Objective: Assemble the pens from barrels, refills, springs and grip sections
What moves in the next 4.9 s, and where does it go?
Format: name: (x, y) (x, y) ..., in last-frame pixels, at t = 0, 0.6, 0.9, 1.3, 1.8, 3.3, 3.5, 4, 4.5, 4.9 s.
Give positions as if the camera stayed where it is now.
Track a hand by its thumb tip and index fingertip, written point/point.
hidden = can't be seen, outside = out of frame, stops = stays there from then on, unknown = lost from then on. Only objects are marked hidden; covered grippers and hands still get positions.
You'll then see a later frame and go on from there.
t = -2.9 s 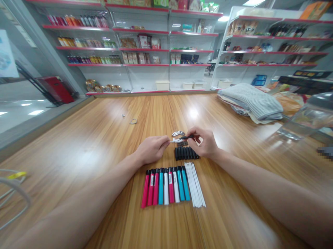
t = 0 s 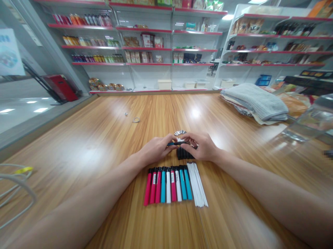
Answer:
right hand: (184, 145)/(183, 143) (183, 145)/(183, 143) (183, 146)/(182, 144) (183, 146)/(182, 144) (183, 145)/(185, 146) (190, 134)/(189, 135) (195, 127)/(191, 127) (189, 133)/(187, 135) (188, 135)/(186, 137) (191, 135)/(190, 137)

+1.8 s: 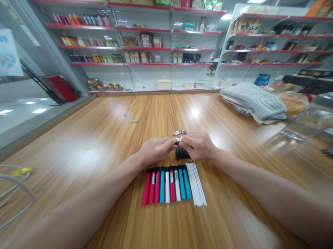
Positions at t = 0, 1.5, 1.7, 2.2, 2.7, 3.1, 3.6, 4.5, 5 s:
right hand: (181, 144)/(184, 146) (189, 134)/(188, 135) (194, 127)/(190, 127) (188, 133)/(186, 134) (187, 135)/(186, 137) (190, 135)/(189, 137) (189, 132)/(184, 132) (184, 139)/(179, 137) (183, 140)/(179, 138)

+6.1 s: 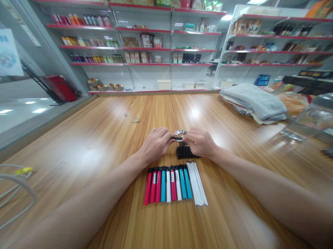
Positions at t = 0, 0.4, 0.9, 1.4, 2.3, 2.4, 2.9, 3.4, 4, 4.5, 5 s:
black pen grip section: (177, 138) (177, 139) (180, 133) stops
left hand: (174, 141)/(174, 139) (174, 141)/(173, 139) (165, 129)/(163, 127) (157, 124)/(158, 134) (161, 130)/(160, 130) (161, 131)/(160, 130) (161, 131)/(159, 128) (162, 132)/(158, 129) (162, 132)/(160, 129) (160, 128)/(160, 133) (160, 129)/(162, 130)
right hand: (185, 139)/(187, 143) (186, 139)/(189, 144) (189, 136)/(189, 140) (190, 135)/(190, 139) (190, 135)/(190, 139) (190, 135)/(190, 140) (189, 136)/(188, 141) stops

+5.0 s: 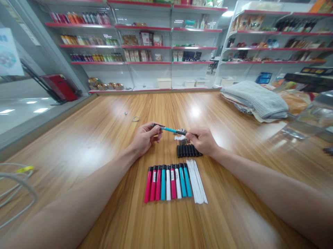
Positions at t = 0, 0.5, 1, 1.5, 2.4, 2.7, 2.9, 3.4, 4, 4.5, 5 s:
teal pen barrel: (166, 129) (167, 132) (166, 130) (153, 135) (148, 136) (152, 132) (157, 125) (167, 125) (176, 135) (172, 135) (176, 139)
black pen grip section: (181, 133) (180, 134) (180, 133) (154, 145) (145, 148) (155, 142) (166, 130) (179, 130) (182, 135) stops
silver pen tip cone: hidden hidden hidden (155, 152) (144, 156) (158, 150) (173, 134) hidden hidden hidden hidden
left hand: (160, 127)/(162, 129) (160, 128)/(160, 132) (161, 128)/(160, 129) (154, 123)/(151, 120) (152, 122)/(152, 121) (148, 119)/(149, 118) (148, 119)/(150, 120) (164, 127)/(162, 121) (174, 139)/(172, 139) (173, 139)/(172, 139) (177, 141)/(177, 136)
right hand: (188, 135)/(188, 141) (189, 136)/(189, 141) (188, 136)/(189, 141) (187, 135)/(193, 142) (187, 135)/(194, 143) (186, 135)/(193, 143) (184, 139)/(184, 139) (184, 135)/(185, 137) (185, 136)/(186, 140) (181, 138)/(180, 136) (181, 138)/(181, 138)

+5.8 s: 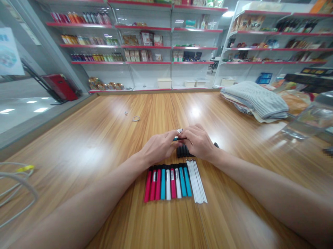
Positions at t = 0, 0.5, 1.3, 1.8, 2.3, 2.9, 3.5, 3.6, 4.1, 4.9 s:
black pen grip section: (182, 139) (185, 132) (194, 132) (194, 133) (188, 132) (187, 132) (186, 131) (185, 133) (183, 134) (180, 135)
left hand: (177, 142)/(177, 138) (173, 138)/(172, 140) (169, 138)/(165, 142) (170, 138)/(166, 142) (171, 139)/(167, 142) (172, 141)/(170, 143) (171, 138)/(168, 141) (171, 138)/(168, 142) (174, 139)/(172, 141) (176, 141)/(175, 138)
right hand: (183, 138)/(182, 140) (185, 135)/(181, 134) (192, 137)/(193, 137) (194, 136)/(196, 138) (188, 135)/(187, 136) (186, 137)/(186, 138) (187, 135)/(183, 127) (186, 136)/(182, 129) (183, 138)/(180, 136) (185, 138)/(176, 134)

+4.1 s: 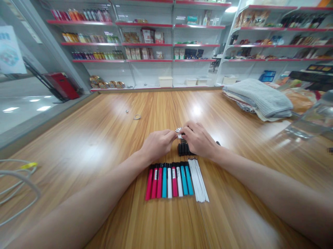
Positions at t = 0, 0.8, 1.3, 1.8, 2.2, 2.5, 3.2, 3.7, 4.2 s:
teal pen barrel: hidden (173, 135) (174, 136) (173, 135) (175, 136) (175, 135) (176, 137) (177, 137) (184, 130)
black pen grip section: (185, 132) (181, 134) (180, 134) (181, 134) (182, 136) (183, 134) (182, 136) (187, 129) (193, 122)
left hand: (175, 138)/(173, 139) (178, 139)/(177, 136) (177, 139)/(178, 135) (176, 139)/(178, 135) (175, 137)/(175, 136) (176, 138)/(174, 139) (176, 139)/(177, 137) (176, 140)/(178, 138) (176, 142)/(185, 135)
right hand: (185, 136)/(181, 135) (187, 137)/(178, 132) (187, 135)/(182, 129) (184, 137)/(181, 134) (184, 137)/(185, 138) (184, 136)/(185, 137) (183, 138)/(182, 136) (182, 138)/(184, 141) (191, 126)/(192, 117)

